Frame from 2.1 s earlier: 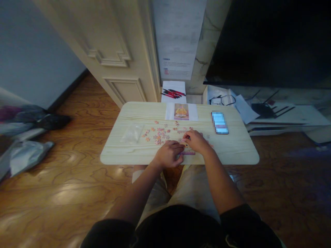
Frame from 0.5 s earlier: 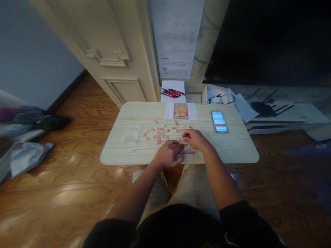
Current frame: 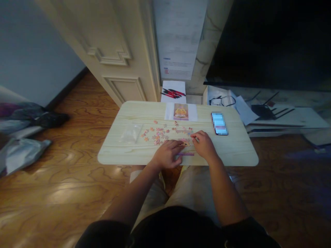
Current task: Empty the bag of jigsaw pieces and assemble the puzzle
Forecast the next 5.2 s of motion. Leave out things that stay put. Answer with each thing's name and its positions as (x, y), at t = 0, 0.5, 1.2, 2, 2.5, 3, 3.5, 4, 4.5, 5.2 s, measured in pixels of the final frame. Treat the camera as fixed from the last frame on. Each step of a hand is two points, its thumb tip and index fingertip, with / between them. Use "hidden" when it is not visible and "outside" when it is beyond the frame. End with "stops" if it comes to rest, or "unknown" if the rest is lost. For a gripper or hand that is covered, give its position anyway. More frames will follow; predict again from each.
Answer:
small pink jigsaw piece: (192, 137) (188, 132) (188, 132) (187, 133) (188, 133) (188, 133) (191, 135) (190, 138) (177, 138) hidden
left hand: (181, 158)/(186, 148) (182, 158)/(187, 148) (182, 158)/(187, 147) (181, 158)/(187, 146) (182, 158)/(187, 146) (182, 158)/(187, 146) (182, 157)/(186, 147) (182, 158)/(187, 146) (179, 155)/(182, 151) (153, 154)/(154, 146)
right hand: (194, 138)/(190, 137) (189, 133)/(187, 132) (188, 135)/(187, 132) (188, 135)/(187, 132) (189, 135)/(187, 132) (188, 135)/(186, 132) (194, 136)/(190, 134) (193, 140)/(188, 138) (180, 141)/(175, 139) (161, 148)/(157, 144)

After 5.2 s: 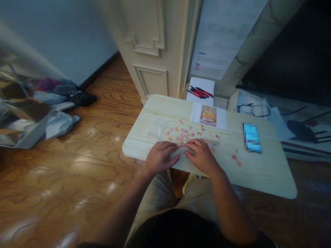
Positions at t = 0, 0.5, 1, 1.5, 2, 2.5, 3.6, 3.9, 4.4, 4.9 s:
small pink jigsaw piece: hidden hidden (197, 146) (206, 152) (222, 156) (220, 147) (214, 140) (213, 138) stops
left hand: (178, 157)/(180, 148) (180, 159)/(182, 151) (181, 159)/(183, 153) (181, 158)/(182, 152) (210, 168)/(213, 159) (209, 167)/(213, 155) stops
right hand: (186, 151)/(183, 146) (192, 136)/(188, 134) (199, 149)/(195, 147) (208, 156)/(204, 153) (224, 161)/(218, 155) (224, 156)/(217, 147) (214, 141)/(214, 140) (214, 141)/(213, 139) (213, 142)/(213, 140) (213, 142)/(206, 137)

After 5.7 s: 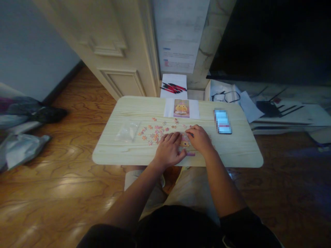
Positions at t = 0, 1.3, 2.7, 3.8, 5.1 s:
small pink jigsaw piece: hidden (213, 146) (218, 146) (191, 139) (193, 140)
left hand: (186, 151)/(184, 137) (183, 155)/(186, 147) (183, 157)/(185, 144) stops
right hand: (188, 133)/(185, 131) (194, 147)/(187, 144) (219, 144)/(217, 140) (193, 140)/(189, 139) (196, 142)/(192, 140)

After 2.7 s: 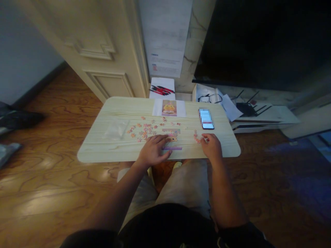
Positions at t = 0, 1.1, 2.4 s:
small pink jigsaw piece: (202, 140) (178, 135) (180, 137)
right hand: (203, 139)/(201, 135) (180, 136)/(177, 136) (183, 138)/(180, 137)

